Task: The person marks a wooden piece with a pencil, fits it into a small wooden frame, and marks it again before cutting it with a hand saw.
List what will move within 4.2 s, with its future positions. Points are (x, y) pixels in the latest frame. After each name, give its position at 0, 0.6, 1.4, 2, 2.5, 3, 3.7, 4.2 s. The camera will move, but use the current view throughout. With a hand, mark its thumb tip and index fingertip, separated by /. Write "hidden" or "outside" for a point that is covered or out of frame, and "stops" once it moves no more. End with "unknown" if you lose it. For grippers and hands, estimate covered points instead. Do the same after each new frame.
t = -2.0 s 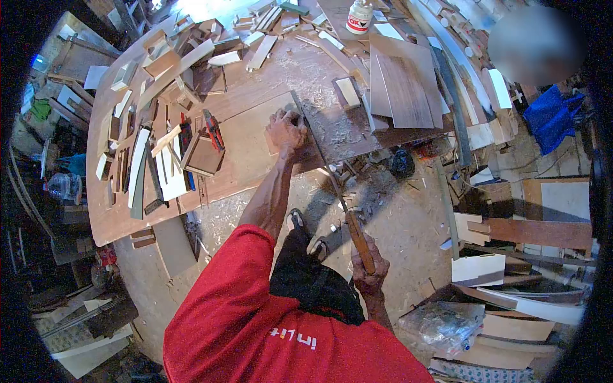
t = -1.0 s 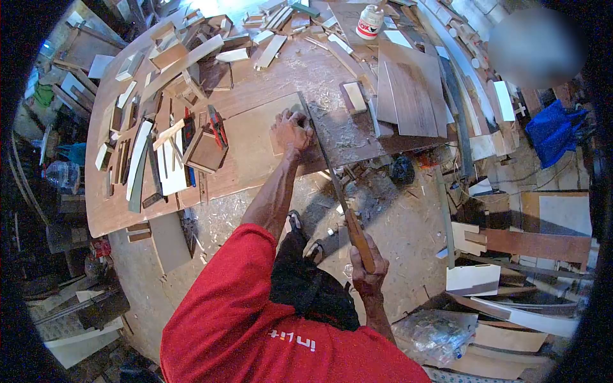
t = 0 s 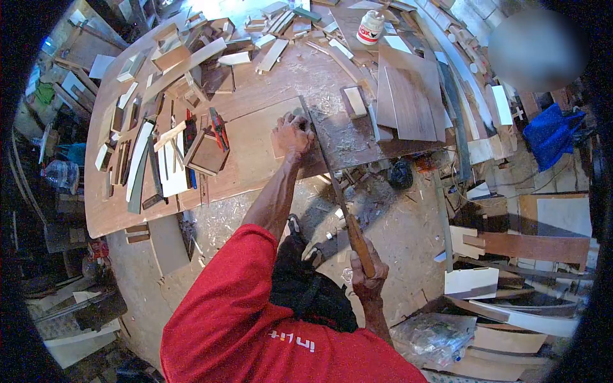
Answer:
left hand: (310, 132)/(304, 122) (309, 131)/(306, 121) (310, 134)/(304, 123) (308, 132)/(303, 121) (308, 133)/(304, 121) (310, 134)/(304, 123) (309, 145)/(304, 127) (311, 148)/(305, 126)

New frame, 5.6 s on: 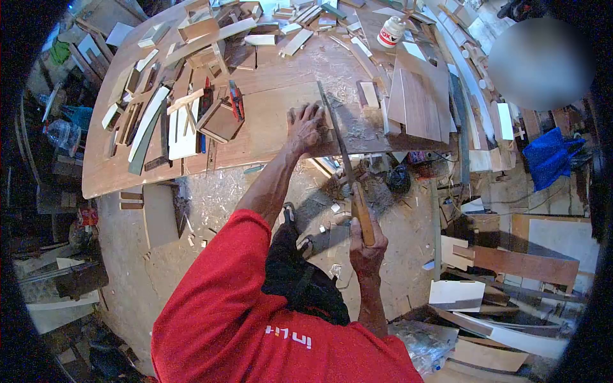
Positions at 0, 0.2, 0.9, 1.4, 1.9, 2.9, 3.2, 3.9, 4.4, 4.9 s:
hand saw with wooden handle: (349, 170) (351, 178) (350, 170) (351, 178) (348, 171) (352, 181) (351, 178) (351, 172) (351, 176) (353, 184)
right hand: (357, 223)/(362, 213) (360, 232)/(366, 220) (357, 222)/(363, 212) (361, 231)/(365, 222) (356, 224)/(361, 214) (360, 235)/(365, 225) (359, 230)/(365, 219) (358, 226)/(363, 216) (360, 229)/(365, 218) (362, 239)/(367, 229)

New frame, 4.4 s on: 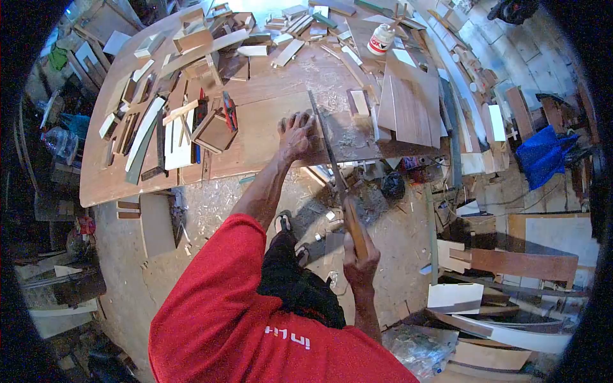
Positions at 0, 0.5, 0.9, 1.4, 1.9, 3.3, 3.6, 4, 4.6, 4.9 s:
right hand: (350, 235)/(355, 224) (352, 245)/(358, 234) (351, 236)/(355, 225) (351, 235)/(355, 224) (353, 248)/(357, 238) (349, 237)/(355, 226) (351, 232)/(355, 222) (355, 248)/(359, 237) (354, 236)/(358, 228) (353, 233)/(356, 222)

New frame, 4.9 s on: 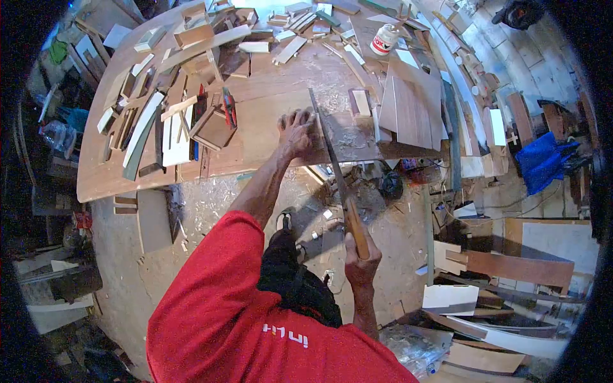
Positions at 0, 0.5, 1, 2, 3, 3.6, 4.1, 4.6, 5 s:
hand saw with wooden handle: (342, 183) (343, 184) (343, 187) (344, 195) (342, 190) (343, 190) (374, 204) (378, 207) (368, 205)
small flat brown wooden piece: (301, 130) (301, 131) (301, 131) (301, 131) (301, 131) (301, 129) (299, 125) (300, 120) (297, 118)
left hand: (312, 136)/(315, 116) (307, 138)/(315, 119) (307, 138)/(315, 119) (306, 136)/(314, 117) (308, 135)/(314, 118) (313, 130)/(317, 112) (311, 131)/(305, 107) (303, 125)/(311, 109) (302, 123)/(306, 107)
right hand: (352, 235)/(356, 224) (355, 243)/(358, 233) (355, 247)/(359, 237) (353, 252)/(357, 241) (355, 248)/(361, 236) (353, 247)/(361, 232) (378, 274)/(384, 263) (382, 267)/(390, 256) (374, 266)/(383, 254)

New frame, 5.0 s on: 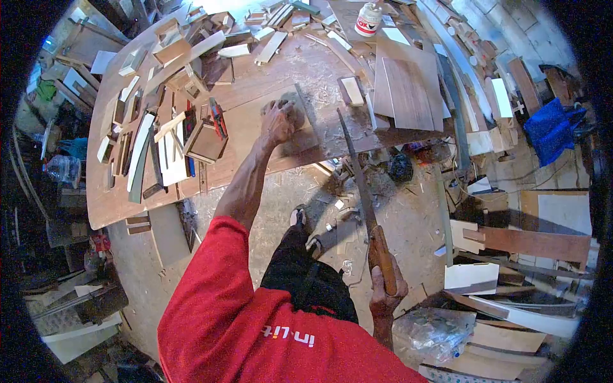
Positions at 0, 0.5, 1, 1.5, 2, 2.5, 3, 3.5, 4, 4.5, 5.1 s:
hand saw with wooden handle: (367, 204) (354, 200) (349, 200) (346, 198) (345, 201) (347, 202) (342, 206) (343, 202) (343, 204) (341, 197) (340, 192)
small flat brown wooden piece: (286, 118) (288, 123) (291, 124) (292, 125) stops
left hand: (292, 122)/(294, 105) (296, 131)/(293, 106) (296, 133)/(297, 105) (303, 131)/(299, 113) (306, 133)/(300, 111) (309, 133)/(301, 110) stops
right hand: (378, 268)/(386, 254) (369, 262)/(377, 247) (362, 263)/(371, 249) (359, 256)/(368, 242) (360, 256)/(367, 242) (359, 257)/(366, 244) (357, 255)/(359, 241) (359, 249)/(362, 237) (357, 250)/(360, 237) (357, 242)/(359, 230) (358, 235)/(357, 228)

